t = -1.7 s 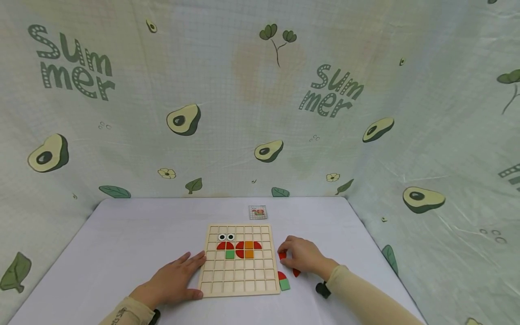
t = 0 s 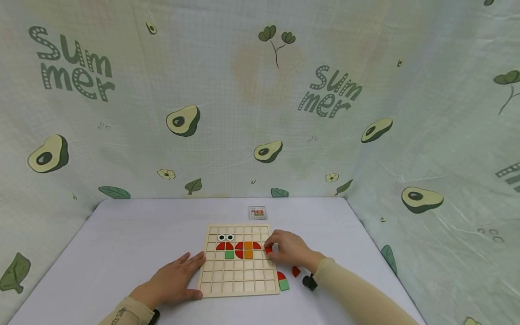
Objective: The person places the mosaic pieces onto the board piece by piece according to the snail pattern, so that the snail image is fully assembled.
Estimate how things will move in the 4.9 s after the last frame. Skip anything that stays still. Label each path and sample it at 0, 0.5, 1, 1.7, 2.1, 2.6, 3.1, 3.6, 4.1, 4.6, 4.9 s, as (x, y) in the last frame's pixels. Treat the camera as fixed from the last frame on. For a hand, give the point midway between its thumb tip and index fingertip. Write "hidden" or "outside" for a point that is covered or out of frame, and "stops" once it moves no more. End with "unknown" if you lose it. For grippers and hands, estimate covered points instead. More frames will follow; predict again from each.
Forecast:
red quarter-circle mosaic piece: (268, 250) (258, 255) stops
red quarter-circle mosaic piece: (296, 271) (296, 271) (296, 271) (296, 271) (296, 271) (295, 268) (293, 268) (293, 266) (287, 260) (266, 256) (254, 257)
right hand: (267, 256) (258, 258) (259, 257) (278, 259) (292, 263) (293, 274) (295, 275) (294, 273) (288, 265) (267, 261) (254, 261)

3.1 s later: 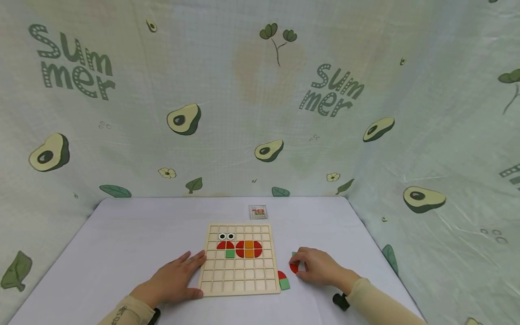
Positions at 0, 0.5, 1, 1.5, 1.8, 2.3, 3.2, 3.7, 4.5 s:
red quarter-circle mosaic piece: (294, 267) (293, 265) (287, 260) (267, 256) (255, 256) (233, 261) stops
right hand: (295, 274) (294, 272) (288, 265) (267, 260) (254, 261) (232, 266) (228, 268) (237, 262) (296, 259)

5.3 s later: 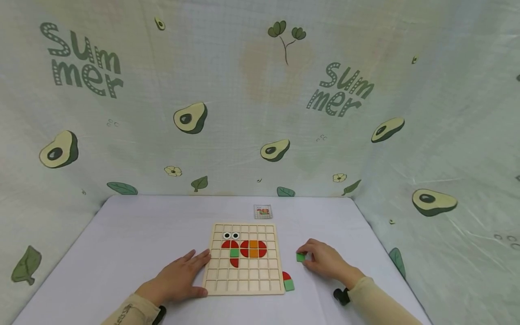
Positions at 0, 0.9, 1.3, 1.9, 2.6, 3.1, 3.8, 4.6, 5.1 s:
green square mosaic piece: (301, 257) (300, 255) (292, 252) (255, 259) (244, 263) stops
green square mosaic piece: (288, 284) (288, 284) (288, 284) (288, 284) (288, 284) (288, 284) (288, 284) (293, 271) (296, 269)
right hand: (302, 262) (301, 259) (294, 256) (255, 262) (244, 267) (246, 266) (286, 277) (291, 274) (295, 273)

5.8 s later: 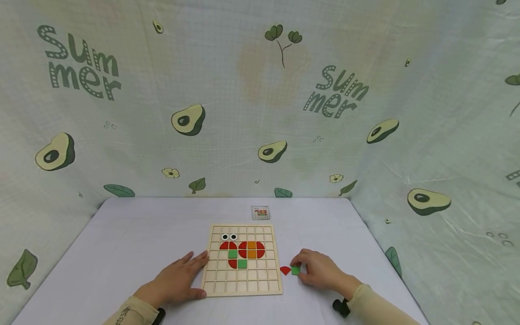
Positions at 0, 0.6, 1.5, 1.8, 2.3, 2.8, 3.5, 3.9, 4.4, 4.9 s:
green square mosaic piece: (296, 270) (300, 262) (282, 256) (264, 261) (252, 264) stops
right hand: (297, 276) (302, 267) (284, 260) (265, 265) (254, 268) (254, 266) (276, 263) (285, 270) stops

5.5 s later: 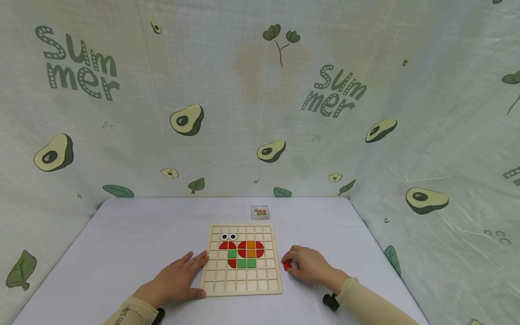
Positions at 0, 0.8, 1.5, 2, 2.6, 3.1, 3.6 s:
red quarter-circle mosaic piece: (287, 265) (274, 259) (262, 262) stops
right hand: (287, 272) (273, 264) (262, 267) (261, 268) (263, 267) (268, 266) (278, 258)

